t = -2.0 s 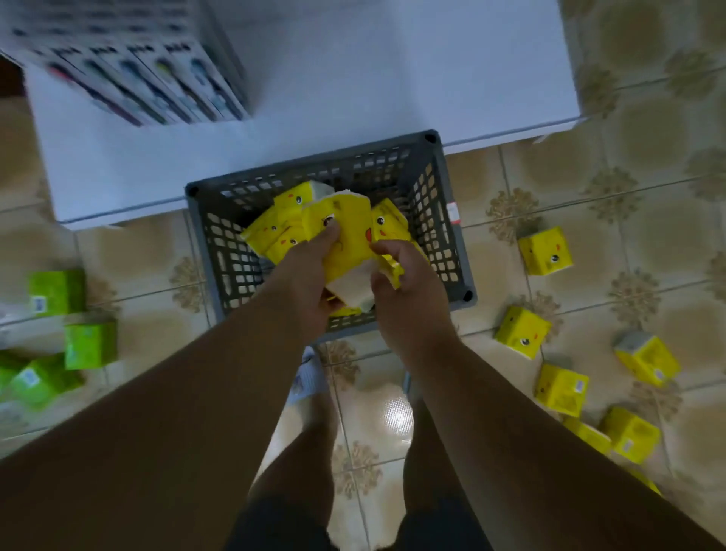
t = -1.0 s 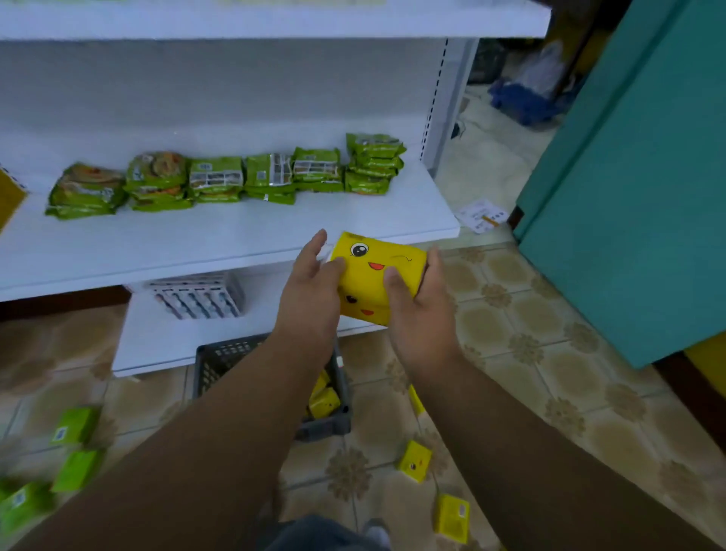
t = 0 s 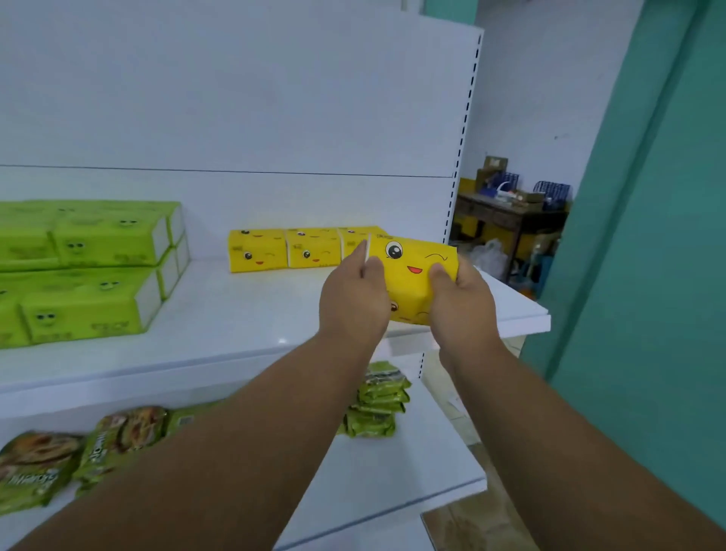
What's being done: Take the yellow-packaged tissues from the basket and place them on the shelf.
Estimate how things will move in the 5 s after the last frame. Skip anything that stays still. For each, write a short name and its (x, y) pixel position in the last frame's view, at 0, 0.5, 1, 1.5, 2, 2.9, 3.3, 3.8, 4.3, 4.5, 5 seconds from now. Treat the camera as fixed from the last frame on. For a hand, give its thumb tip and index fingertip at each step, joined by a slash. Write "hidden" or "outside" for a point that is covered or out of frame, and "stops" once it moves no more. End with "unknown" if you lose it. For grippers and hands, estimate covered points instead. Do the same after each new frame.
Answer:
yellow tissue pack with winking face: (411, 279) (422, 266) (410, 251) (400, 242) (411, 242) stops
left hand: (367, 254)/(362, 235) (404, 254)/(397, 254) (381, 241)/(378, 222) (372, 253)/(370, 227) (380, 252)/(383, 229) outside/(244, 550) outside outside outside outside outside
right hand: (439, 261)/(430, 257) (438, 250)/(446, 235) (404, 248)/(404, 236) (394, 242)/(389, 228) (389, 254)/(387, 235) outside/(266, 533) outside outside outside outside outside

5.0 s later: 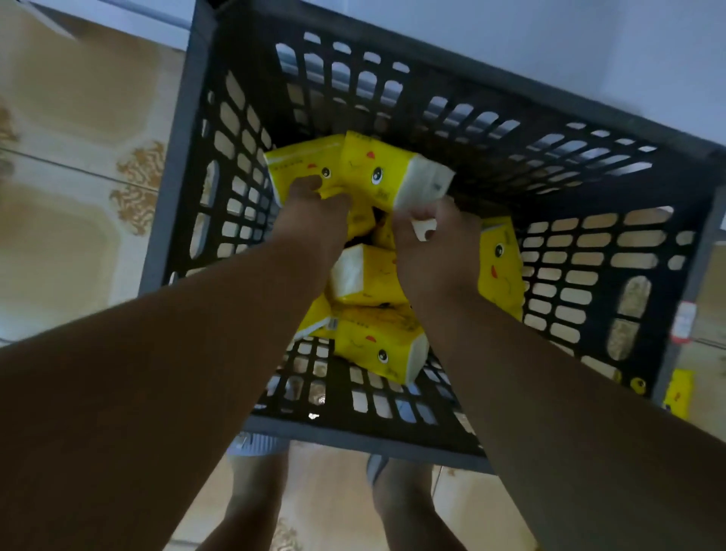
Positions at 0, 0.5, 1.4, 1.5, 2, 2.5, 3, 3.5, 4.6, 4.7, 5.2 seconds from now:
yellow tissue pack with winking face: (391, 176) (379, 192) hidden hidden hidden hidden hidden hidden hidden hidden hidden
left hand: (341, 201)/(322, 178) (330, 168)/(333, 179) unknown
right hand: (395, 208)/(416, 204) (369, 198)/(408, 198) unknown

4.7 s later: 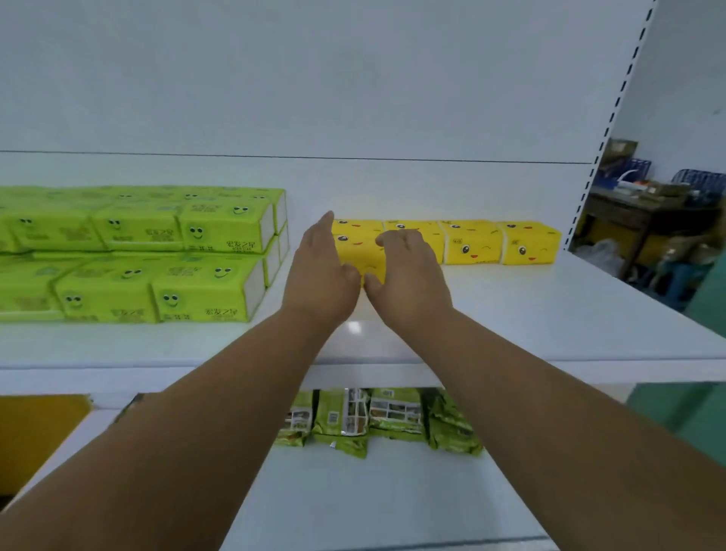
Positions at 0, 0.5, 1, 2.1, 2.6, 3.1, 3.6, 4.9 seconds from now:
left hand: (345, 267)/(324, 215) (236, 463)/(272, 373) outside outside outside outside outside outside
right hand: (370, 274)/(382, 239) (291, 447)/(290, 392) outside outside outside outside outside unknown

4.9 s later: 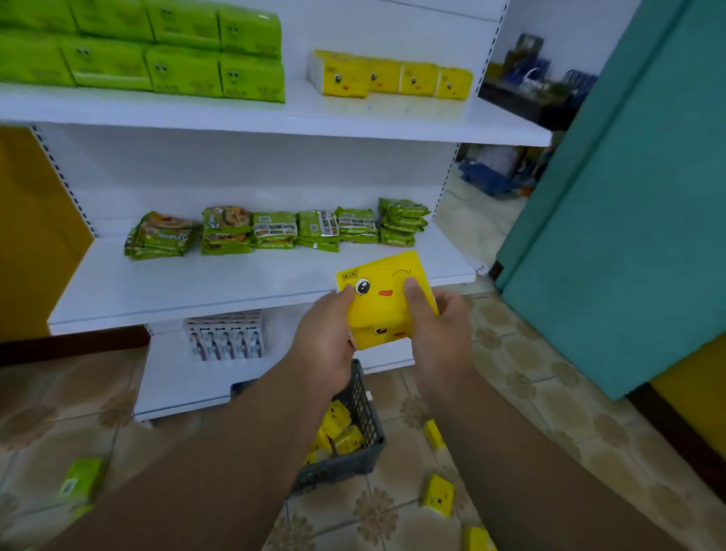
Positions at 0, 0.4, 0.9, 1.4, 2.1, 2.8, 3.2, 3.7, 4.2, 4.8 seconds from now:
yellow tissue pack with winking face: (386, 299) (497, 280) (455, 175) (429, 95) (392, 85) (381, 82) (388, 84) stops
left hand: (351, 286)/(355, 290) (490, 258)/(480, 244) (429, 150)/(430, 151) (407, 66)/(393, 69) (379, 79)/(368, 79) (369, 77)/(350, 61) (376, 73)/(377, 57) (324, 151)/(328, 128) (293, 294)/(292, 273) (219, 360)/(217, 349)
right hand: (409, 278)/(418, 293) (546, 263)/(525, 262) (505, 153)/(480, 162) (467, 70)/(463, 70) (393, 90)/(402, 71) (383, 83)/(396, 70) (386, 81)/(393, 52) (341, 154)/(340, 128) (302, 293)/(298, 269) (226, 362)/(224, 345)

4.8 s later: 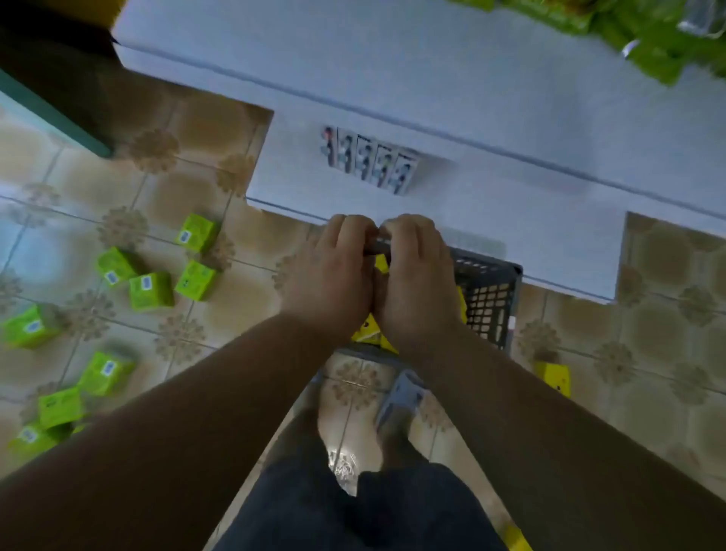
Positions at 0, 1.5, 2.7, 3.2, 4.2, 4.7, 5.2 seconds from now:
yellow tissue pack with winking face: hidden (386, 286) (485, 406) hidden hidden hidden hidden
left hand: (367, 260)/(369, 234) (378, 287)/(377, 289) (370, 389)/(433, 347) unknown
right hand: (377, 269)/(385, 231) (391, 281)/(406, 277) unknown

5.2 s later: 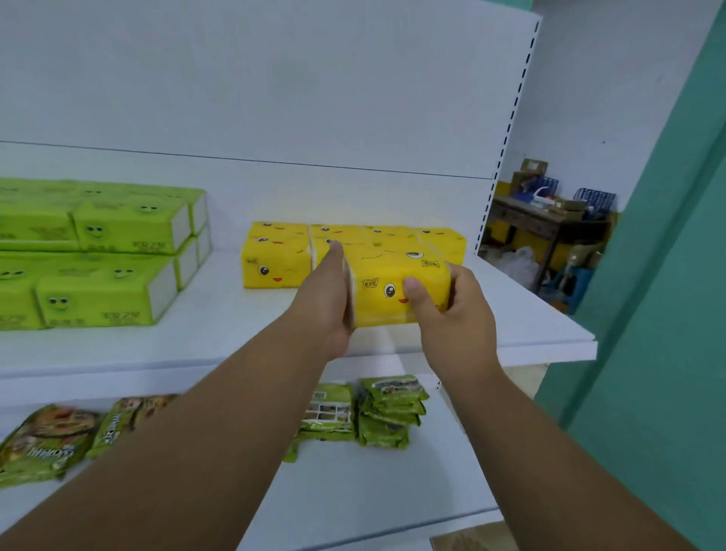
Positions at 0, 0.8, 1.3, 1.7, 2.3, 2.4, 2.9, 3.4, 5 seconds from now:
yellow tissue pack with winking face: (397, 284) (409, 274) (418, 270) (415, 266) (397, 261) (397, 261) (397, 268) (397, 268) hidden
left hand: (336, 241)/(370, 254) (404, 245)/(383, 266) (385, 274)/(402, 272) (367, 263)/(376, 240) (370, 269)/(372, 244) (373, 270)/(378, 244) (376, 283)/(378, 267) (208, 453)/(220, 419) outside
right hand: (411, 275)/(428, 270) (436, 263)/(444, 257) (414, 278)/(430, 248) (436, 273)/(421, 247) (401, 269)/(406, 245) (402, 269)/(407, 244) (388, 284)/(391, 253) (252, 443)/(252, 388) outside

